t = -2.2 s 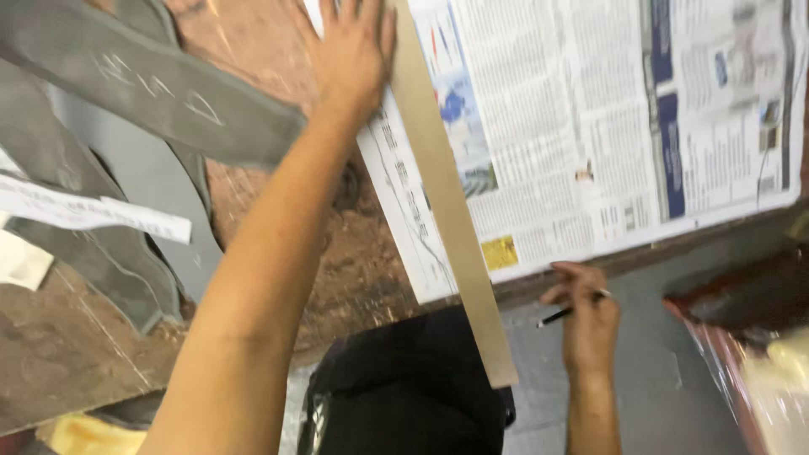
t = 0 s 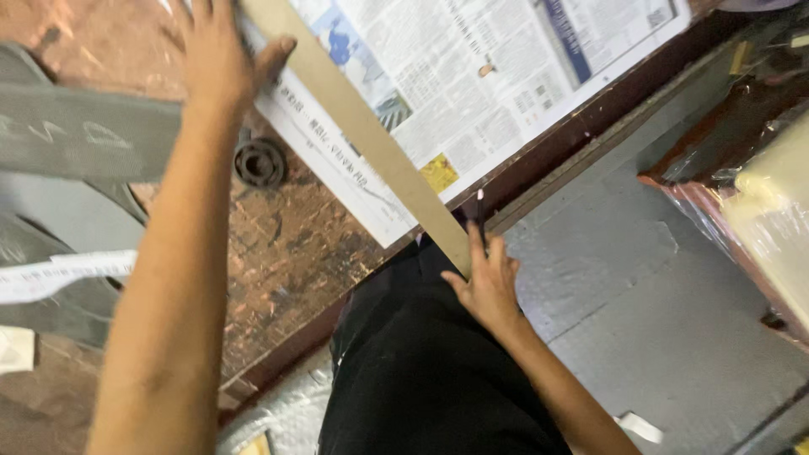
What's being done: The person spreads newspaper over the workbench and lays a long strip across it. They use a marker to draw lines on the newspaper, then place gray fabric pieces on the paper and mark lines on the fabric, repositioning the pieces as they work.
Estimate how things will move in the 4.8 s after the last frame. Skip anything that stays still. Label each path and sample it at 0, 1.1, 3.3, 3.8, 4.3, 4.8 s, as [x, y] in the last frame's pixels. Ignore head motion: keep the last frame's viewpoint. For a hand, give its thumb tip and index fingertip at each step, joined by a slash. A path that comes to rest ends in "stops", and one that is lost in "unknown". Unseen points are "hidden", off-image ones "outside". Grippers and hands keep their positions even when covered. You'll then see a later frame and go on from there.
long tan cardboard strip: [331, 88] outside outside outside outside outside
black marking pencil: [482, 221] [615, 93] [624, 93] [598, 54] outside outside
left hand: [294, 44]/outside outside unknown
right hand: [449, 273]/[471, 224] [577, 150]/[600, 104] [639, 119]/[631, 89] [628, 92]/[614, 51] [617, 32]/outside outside

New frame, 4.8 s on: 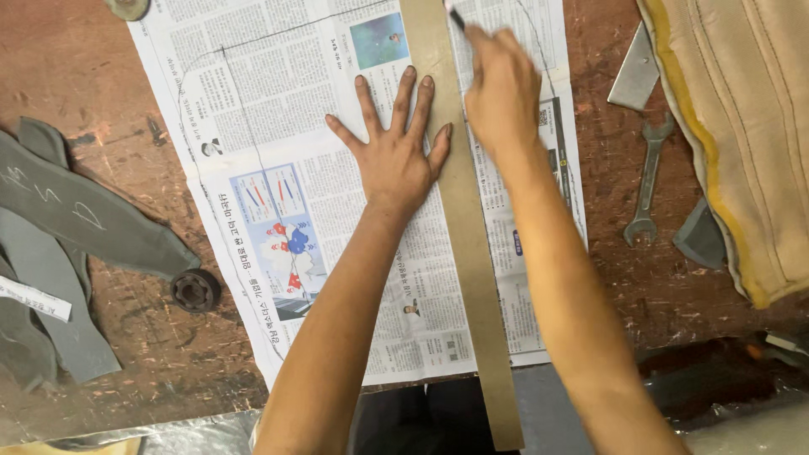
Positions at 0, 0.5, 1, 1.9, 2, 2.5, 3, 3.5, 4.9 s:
long tan cardboard strip: [455, 171] hidden hidden [378, 100] [385, 95] [424, 9] stops
black marking pencil: [465, 28] [512, 281] [571, 409] [552, 272] [619, 260] outside outside outside hidden
tan ribbed padded panel: [746, 126] [746, 126] [746, 126] [746, 126] [746, 126] outside [792, 60] [693, 91] [566, 160]
right hand: [484, 69]/[472, 35] [541, 321]/[523, 287] [548, 444]/[551, 413] [532, 314]/[538, 275] [607, 292]/[632, 249] outside outside outside/[805, 129] [766, 150]/[744, 135]

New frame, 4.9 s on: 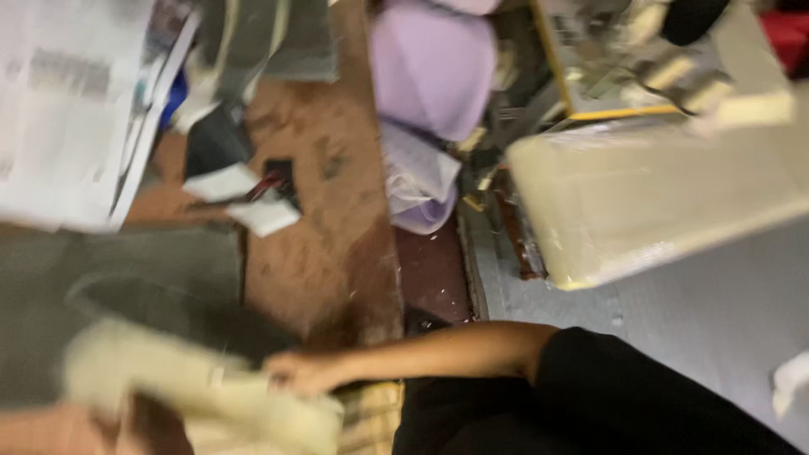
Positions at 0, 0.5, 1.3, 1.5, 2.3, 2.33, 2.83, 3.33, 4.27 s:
black marking pencil: hidden [252, 284] [103, 429] [174, 443] [255, 395] [258, 394] [273, 371] [312, 158] [270, 122]
tan ribbed padded panel: [367, 423] [367, 423] [367, 423] [367, 423] outside outside outside [267, 225] [311, 66]
beige curved fabric piece: [202, 385] [221, 317] [223, 444] outside outside outside [259, 454] [272, 198] outside
gray curved fabric piece: [177, 310] [145, 309] outside outside outside outside [225, 386] [275, 153] outside
left hand: [141, 370]/[90, 385] [231, 329]/[199, 367] outside outside outside outside outside [215, 259]/[181, 237] [259, 303]/[230, 305]
right hand: [269, 393]/[264, 387] [260, 297]/[262, 301] [152, 436]/[140, 440] [192, 441]/[187, 443] [272, 419]/[271, 392] [270, 422]/[266, 391] [284, 393]/[270, 372] [308, 174]/[306, 163] [263, 138]/[268, 140]

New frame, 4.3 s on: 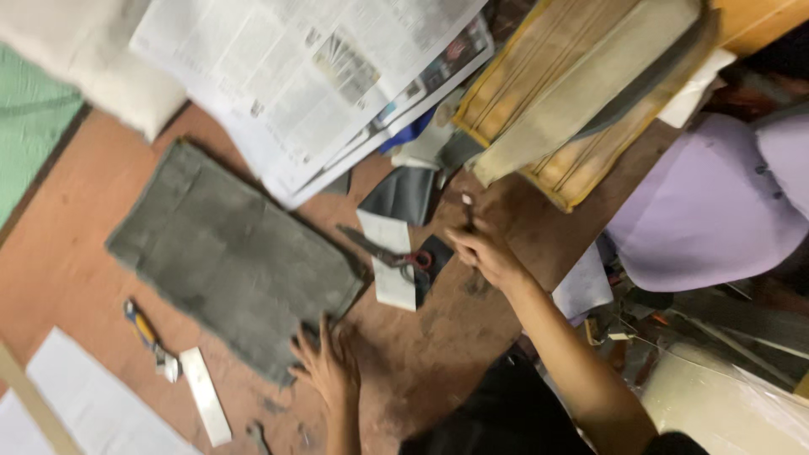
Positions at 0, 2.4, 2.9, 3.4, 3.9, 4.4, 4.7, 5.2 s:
black marking pencil: [469, 217] [600, 135] [523, 169] [442, 206] [367, 239] [376, 283] [399, 280] [355, 285]
dark gray rectangular fabric panel: [234, 259] [234, 259] [234, 259] [234, 259] [258, 277] [255, 305] [271, 307] [278, 334]
stack of newspapers: [316, 70] [316, 70] [334, 100] [308, 141] [308, 141] [308, 141] [308, 141] hidden
brown quilted fabric piece: hidden [620, 86] [602, 104] hidden hidden hidden hidden hidden
left hand: [343, 335]/[323, 317] [371, 262]/[355, 243] [330, 316]/[312, 302] [337, 342]/[310, 330] [287, 364]/[260, 380] [304, 403]/[281, 405] [332, 410]/[300, 416] outside
right hand: [450, 230]/[453, 229] [591, 141]/[600, 129] [455, 72]/[485, 59] [423, 44]/[427, 31] [365, 255]/[359, 235] [368, 312]/[367, 281] [397, 304]/[401, 284] [350, 295]/[360, 294]

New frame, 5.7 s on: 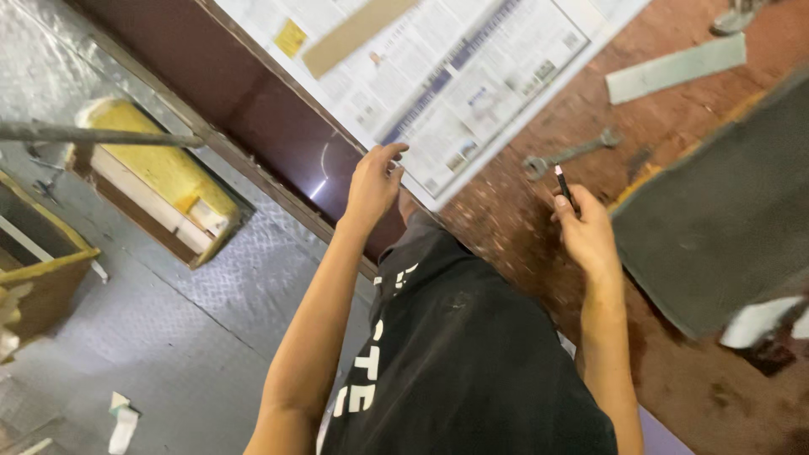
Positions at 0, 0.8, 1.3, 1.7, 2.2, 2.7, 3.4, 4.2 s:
long tan cardboard strip: [373, 20] [373, 20] [373, 20] [373, 20] [373, 20] [373, 20] [373, 20] [443, 16]
black marking pencil: [566, 192] [483, 154] [497, 79] outside outside outside outside [366, 98]
left hand: [401, 171]/[405, 150] [361, 112]/[366, 93] [332, 39]/[331, 10] outside outside outside outside outside
right hand: [560, 199]/[560, 198] [467, 167]/[493, 134] [477, 85]/[478, 80] outside outside [332, 2]/outside outside [344, 97]/[383, 83]

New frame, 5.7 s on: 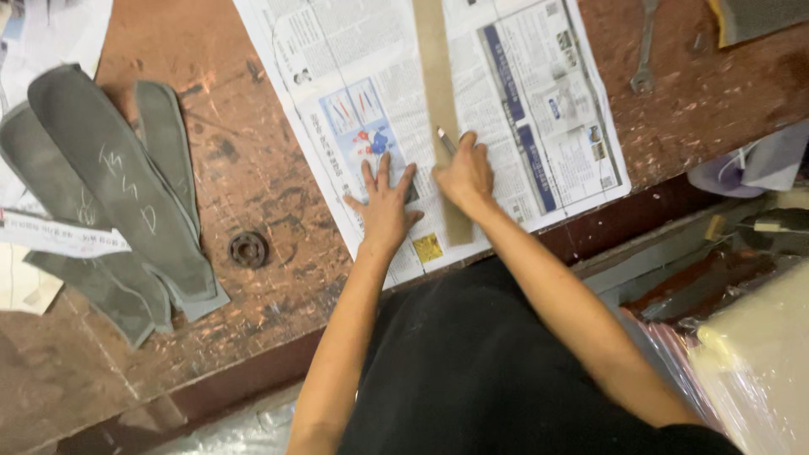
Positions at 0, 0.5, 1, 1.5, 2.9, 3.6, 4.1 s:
long tan cardboard strip: [432, 57] [535, 11] outside stops
black marking pencil: [449, 143] [615, 71] [542, 117] [532, 100] [443, 18] [471, 8] [463, 66]
left hand: [420, 220]/[413, 167] [422, 219]/[410, 170] [480, 182]/[449, 143] [422, 175]/[408, 150] [428, 112]/[389, 39] [430, 113]/[390, 41] [430, 114]/[400, 43]
right hand: [439, 166]/[471, 137] [585, 90]/[600, 75] [527, 94]/[507, 80] [527, 80]/[497, 100] [424, 21]/[419, 23] [446, 18]/[438, 19] [440, 63]/[433, 64]

